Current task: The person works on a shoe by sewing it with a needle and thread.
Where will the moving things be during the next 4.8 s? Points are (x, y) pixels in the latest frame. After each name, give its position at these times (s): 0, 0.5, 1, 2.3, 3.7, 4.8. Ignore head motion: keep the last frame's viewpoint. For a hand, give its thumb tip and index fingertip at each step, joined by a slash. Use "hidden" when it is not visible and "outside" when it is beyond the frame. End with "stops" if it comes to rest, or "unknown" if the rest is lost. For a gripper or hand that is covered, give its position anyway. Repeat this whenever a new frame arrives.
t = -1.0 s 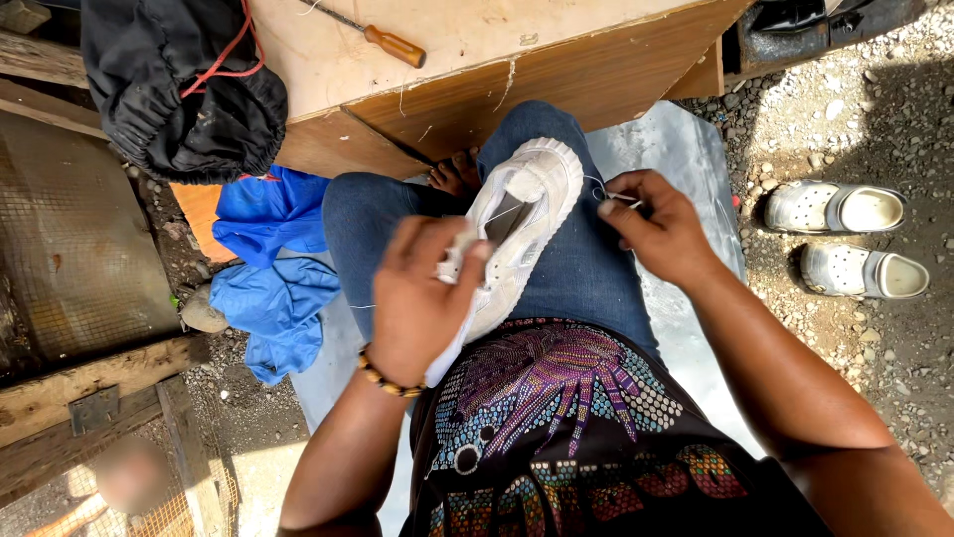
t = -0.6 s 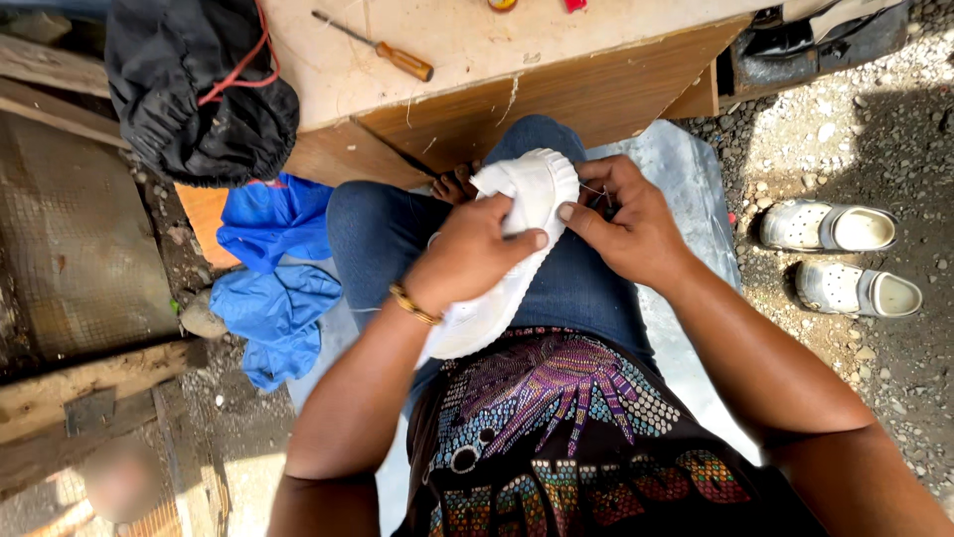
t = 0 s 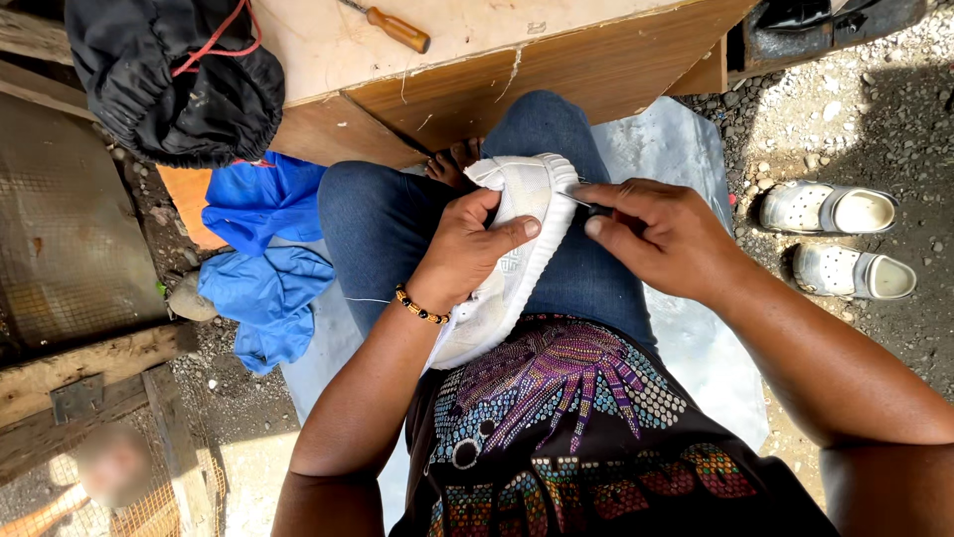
sewing awl needle: (592, 206) (592, 198) (571, 197) (562, 196) (572, 159) (580, 176)
white thread: (367, 300) (367, 300) (367, 300) (448, 258) (375, 309) (434, 235)
left hand: (546, 219)/(537, 200) (544, 223)/(535, 207) (540, 242)/(527, 231) (424, 246)/(427, 241) (406, 378)/(439, 343) (408, 258)/(367, 246)
right hand: (585, 223)/(572, 186) (600, 208)/(573, 187) (593, 200)/(604, 208) (563, 205)/(570, 189) (571, 171)/(588, 167) (575, 187)/(594, 176)

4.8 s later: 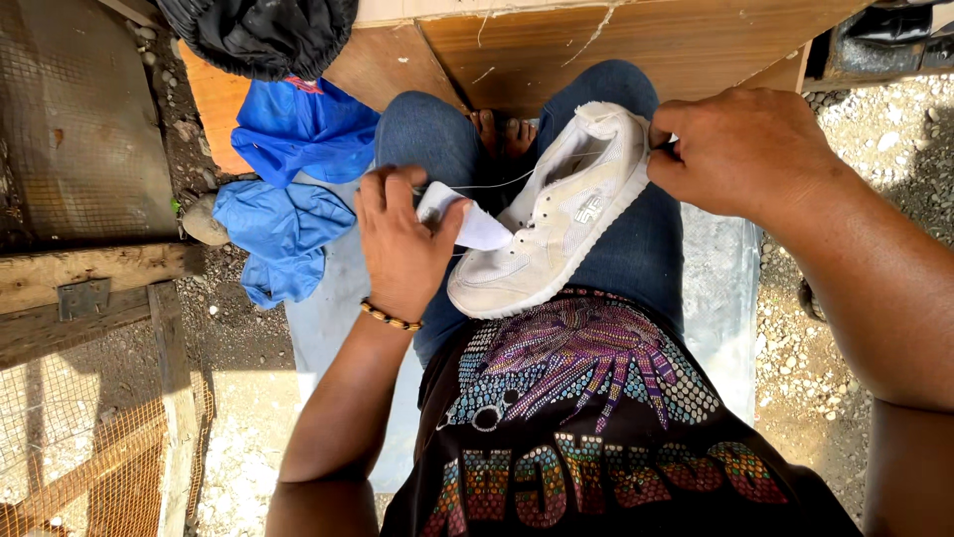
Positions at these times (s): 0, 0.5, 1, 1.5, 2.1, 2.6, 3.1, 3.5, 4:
white thread: (489, 185) (490, 196) (491, 207) (493, 208) (433, 176) (432, 166) stops
left hand: (463, 203)/(424, 183) (480, 255)/(479, 242) (492, 249)/(488, 250) (505, 250)/(502, 251) (209, 116)/(211, 107) (553, 177)/(555, 129) (543, 175)/(553, 141) stops

